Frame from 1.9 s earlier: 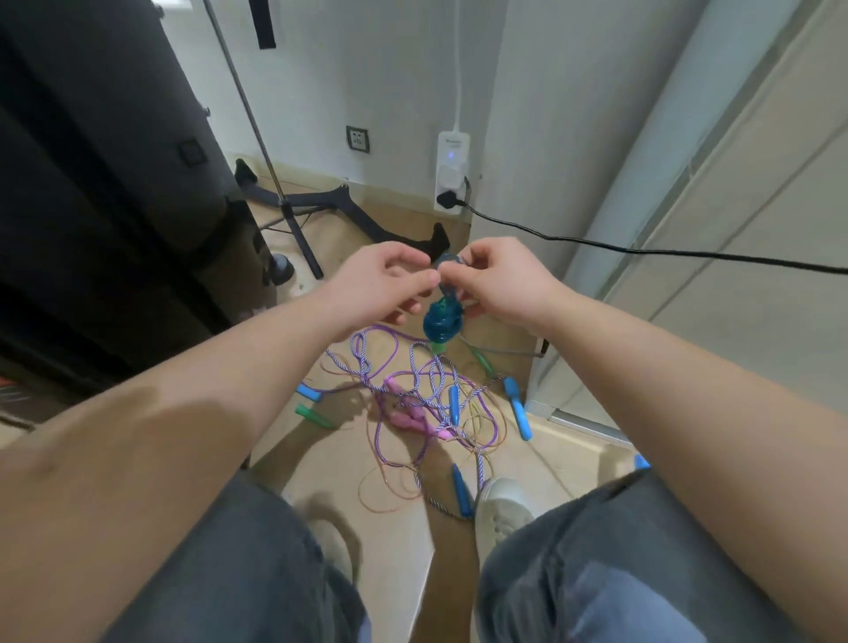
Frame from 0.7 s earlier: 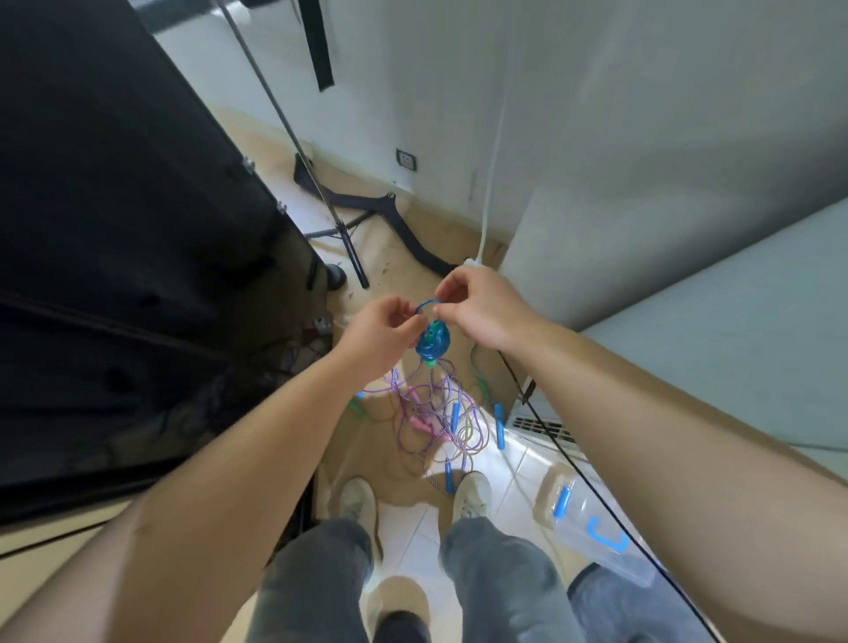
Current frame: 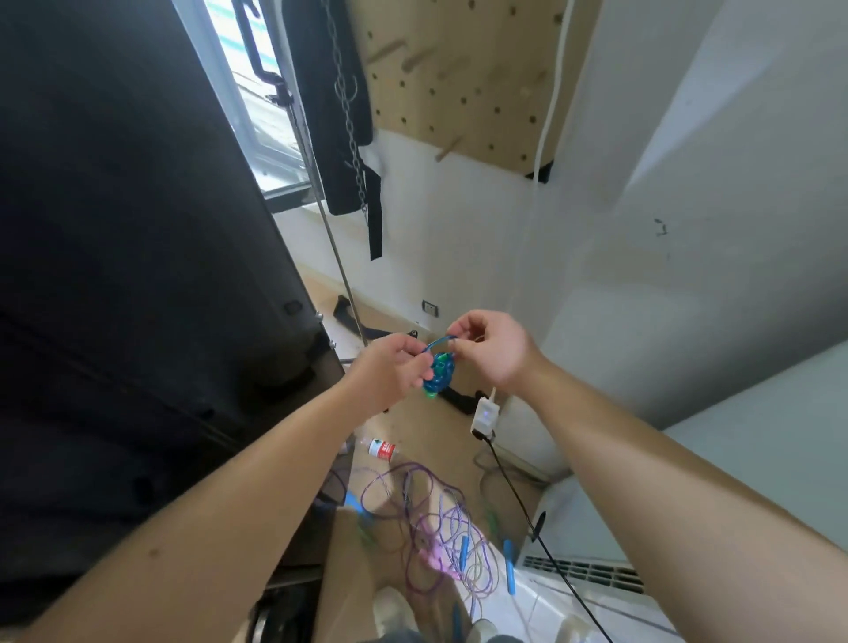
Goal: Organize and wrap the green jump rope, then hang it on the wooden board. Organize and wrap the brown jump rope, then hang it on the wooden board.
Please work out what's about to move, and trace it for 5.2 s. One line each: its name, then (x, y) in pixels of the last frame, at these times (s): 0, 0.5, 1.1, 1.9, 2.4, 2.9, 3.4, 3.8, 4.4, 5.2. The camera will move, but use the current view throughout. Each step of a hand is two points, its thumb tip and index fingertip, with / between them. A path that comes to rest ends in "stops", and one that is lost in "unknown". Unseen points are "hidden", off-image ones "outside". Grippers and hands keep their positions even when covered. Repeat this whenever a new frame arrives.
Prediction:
teal-green jump rope with green handles: (440, 371) (425, 286) (465, 168) (511, 139) (523, 117) (525, 127) (525, 127) (525, 127) hidden hidden
left hand: (432, 353)/(428, 351) (411, 242)/(415, 240) (458, 128)/(461, 125) (504, 91)/(508, 91) (523, 66)/(530, 74) (478, 95)/(490, 96) (464, 246)/(478, 239) (470, 372)/(468, 337) (448, 528)/(436, 486) (428, 550)/(417, 529)
right hand: (453, 344)/(451, 339) (435, 240)/(434, 238) (481, 120)/(478, 115) (534, 90)/(531, 86) (550, 71)/(549, 73) (529, 117)/(525, 94) (500, 258)/(501, 229) (499, 377)/(503, 349) (467, 521)/(478, 495) (449, 553)/(456, 541)

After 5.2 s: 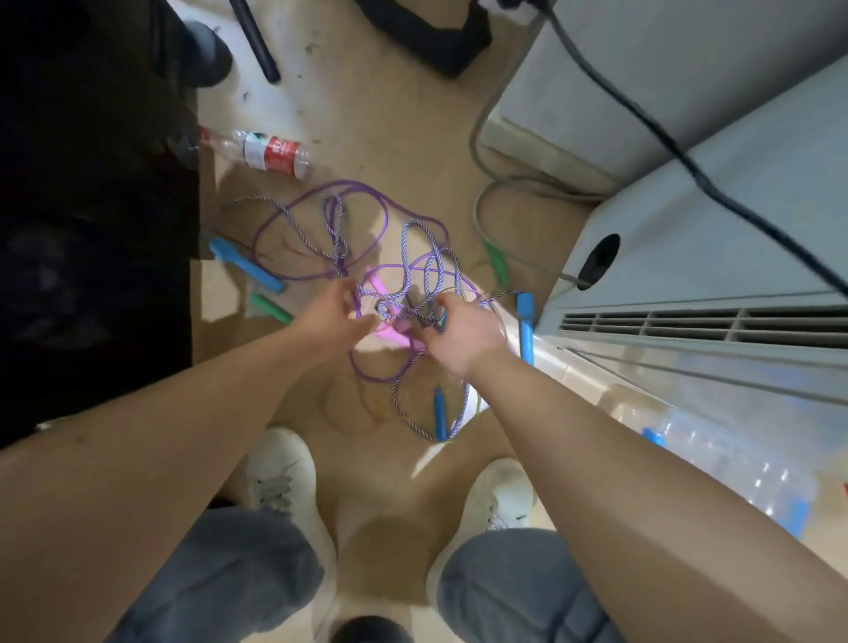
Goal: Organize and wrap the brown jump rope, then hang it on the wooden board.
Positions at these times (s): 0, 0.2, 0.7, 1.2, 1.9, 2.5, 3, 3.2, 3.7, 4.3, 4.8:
brown jump rope with green handles: (387, 318) (387, 318) (392, 336) (392, 391) outside outside outside outside (455, 575) (476, 622) outside
purple jump rope with pink handles: (391, 316) (391, 316) (391, 319) (396, 365) stops
blue-white striped jump rope with blue handles: (424, 285) (424, 285) (419, 301) (414, 365) (427, 368) stops
yellow jump rope with blue handles: (441, 384) (441, 384) (435, 382) (426, 421) (418, 438) stops
left hand: (379, 319)/(355, 286) (385, 324)/(372, 301) (390, 348)/(383, 323) (384, 378)/(384, 375) (443, 452)/(437, 453) outside/(411, 380) (488, 484)/(473, 497) (456, 416)/(474, 449) (475, 243)/(491, 246) (478, 377)/(491, 398) (488, 277)/(514, 292)
right hand: (424, 322)/(438, 299) (422, 329)/(430, 300) (407, 354)/(409, 322) (422, 385)/(424, 373) (396, 467)/(406, 407) (508, 594)/(486, 591) (594, 455)/(556, 464) (615, 372)/(580, 352) (441, 395)/(439, 348) (544, 322)/(551, 290) (472, 410)/(473, 411)

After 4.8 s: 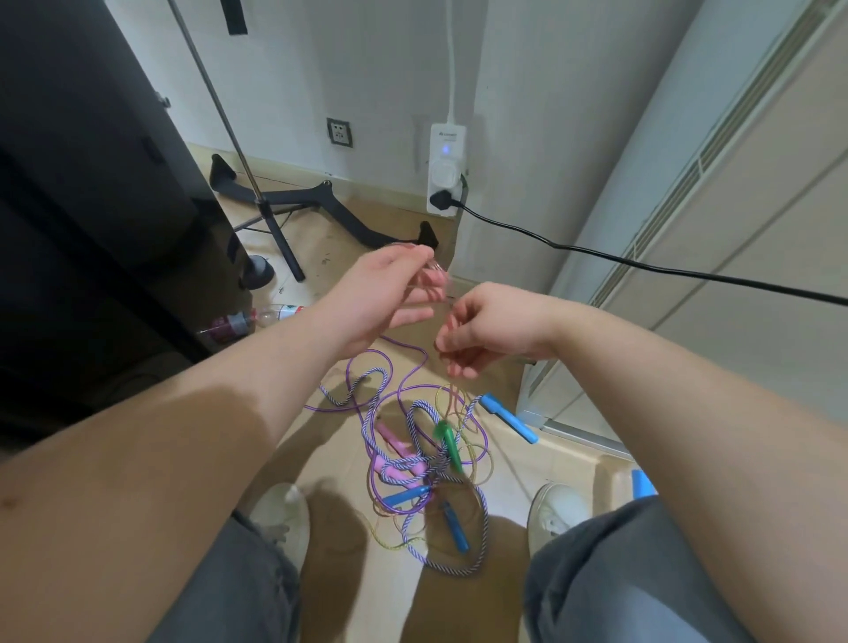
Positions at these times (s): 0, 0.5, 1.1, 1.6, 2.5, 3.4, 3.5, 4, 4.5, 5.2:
brown jump rope with green handles: (447, 371) (442, 359) (456, 379) (433, 349) (408, 348) (405, 353) (404, 345) (387, 331) (393, 365) (418, 344)
left hand: (427, 249)/(441, 258) (446, 347)/(456, 349) (437, 263)/(446, 271) (447, 280)/(464, 287) (442, 272)/(449, 301) (436, 301)/(448, 314) (430, 281)/(442, 293) (394, 254)/(414, 259) (429, 326)/(442, 328) (400, 257)/(408, 260)
right hand: (442, 347)/(445, 354) (452, 270)/(451, 278) (432, 350)/(431, 356) (434, 286)/(434, 315) (454, 293)/(448, 302) (471, 243)/(458, 248) (459, 287)/(450, 295) (416, 330)/(420, 329) (458, 226)/(452, 235) (422, 370)/(410, 368)

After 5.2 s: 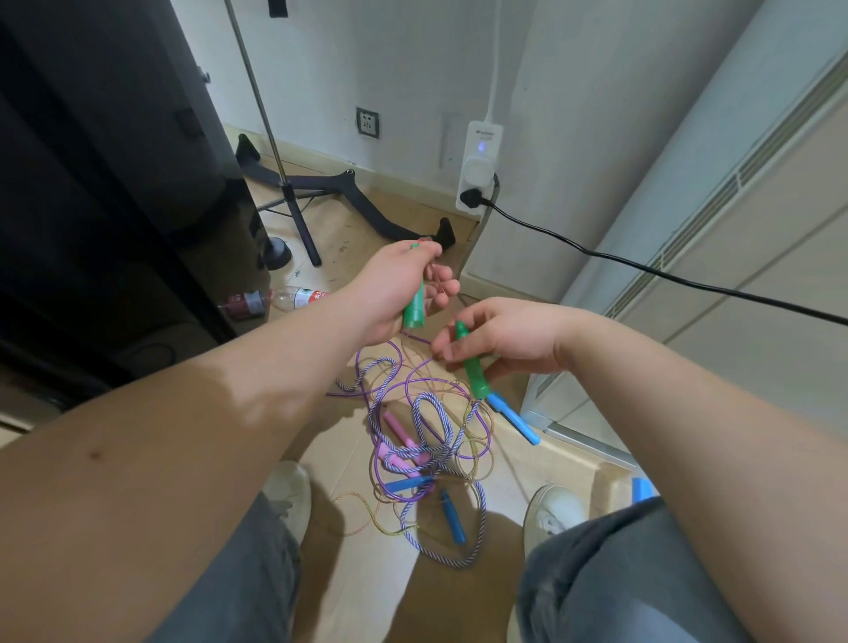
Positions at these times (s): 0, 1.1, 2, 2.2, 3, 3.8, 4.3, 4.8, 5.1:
brown jump rope with green handles: (444, 331) (464, 303) (478, 323) (477, 319) (462, 329) (469, 288) (436, 298) (413, 332) (413, 287)
left hand: (433, 246)/(440, 250) (420, 277)/(432, 285) (435, 295)/(434, 309) (429, 292)/(429, 306) (425, 296)/(427, 293) (436, 286)/(440, 306) (442, 328)/(424, 346) (441, 302)/(415, 313) (431, 255)/(423, 288)
right hand: (445, 357)/(434, 355) (451, 311)/(443, 309) (476, 331)/(464, 332) (484, 322)/(471, 332) (455, 336)/(456, 351) (467, 300)/(463, 311) (469, 305)/(460, 296) (423, 343)/(418, 330) (419, 305)/(425, 301)

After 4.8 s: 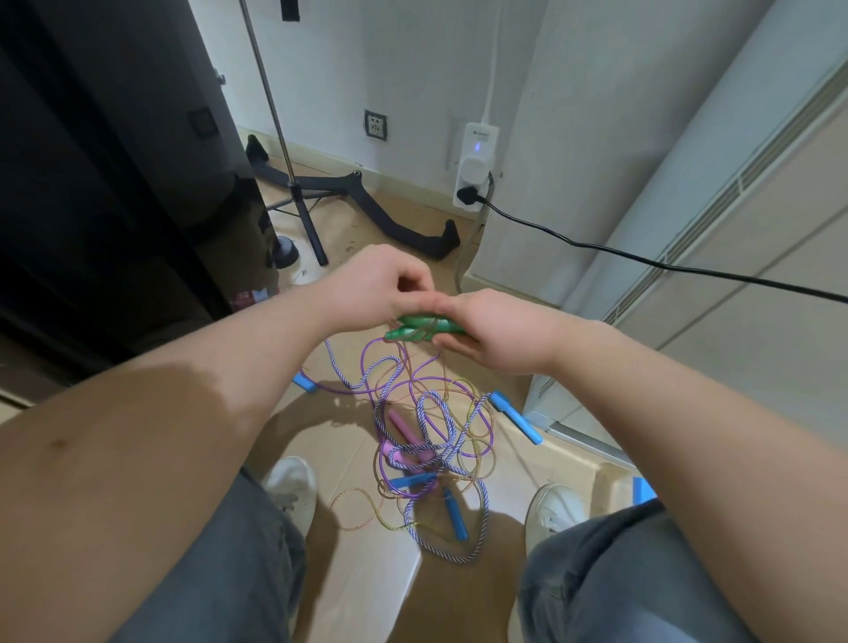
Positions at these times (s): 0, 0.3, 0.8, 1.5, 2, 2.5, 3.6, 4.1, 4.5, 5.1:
brown jump rope with green handles: (424, 327) (426, 283) (465, 280) (480, 247) (403, 332) (462, 286) (408, 341) (457, 253) (417, 365) (515, 262)
left hand: (452, 298)/(427, 308) (443, 253)/(434, 284) (472, 299)/(439, 319) (447, 276)/(436, 320) (426, 262)/(391, 302) (456, 307)/(423, 336) (442, 281)/(402, 306) (436, 285)/(408, 319) (449, 295)/(391, 306) (467, 300)/(418, 321)
right hand: (433, 338)/(428, 326) (432, 300)/(437, 297) (474, 293)/(494, 295) (483, 260)/(500, 269) (421, 343)/(426, 335) (485, 303)/(491, 306) (418, 357)/(434, 347) (453, 271)/(476, 282) (424, 371)/(435, 375) (508, 275)/(534, 288)

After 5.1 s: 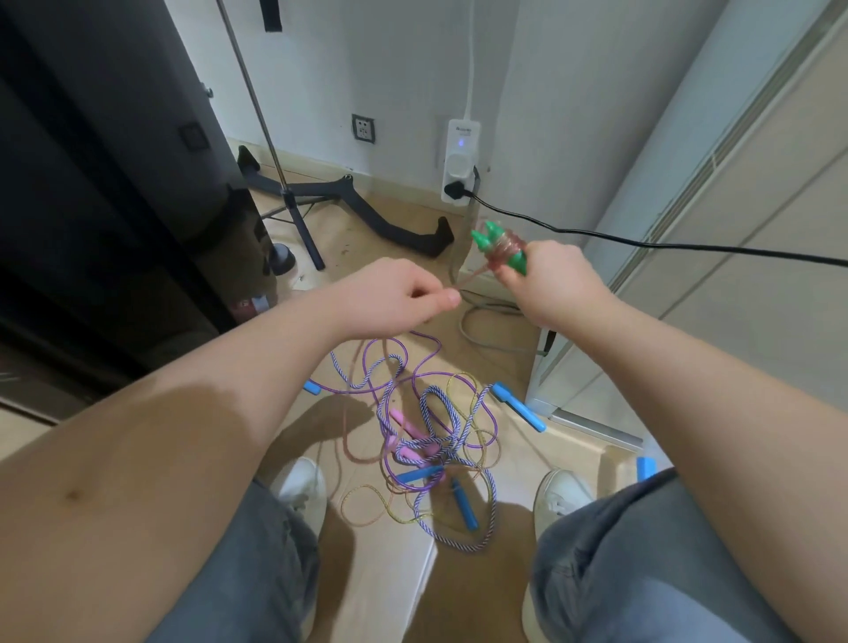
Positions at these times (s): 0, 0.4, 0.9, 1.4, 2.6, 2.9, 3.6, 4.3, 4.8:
brown jump rope with green handles: (502, 249) (433, 342) (493, 239) (434, 353) (434, 274) (457, 290) (468, 293) stops
left hand: (458, 288)/(412, 312) (449, 279)/(393, 290) (444, 272)/(421, 313) (457, 291)/(414, 314) (423, 254)/(430, 269) (441, 281)/(455, 260) (452, 278)/(454, 251) (458, 268)/(463, 250) (458, 267)/(467, 254)
right hand: (497, 263)/(523, 275) (440, 365)/(461, 362) (479, 248)/(502, 282) (442, 370)/(454, 369) (455, 319)/(453, 241) (461, 262)/(446, 255) (473, 266)/(473, 264) (481, 273)/(461, 265) (489, 283)/(452, 272)

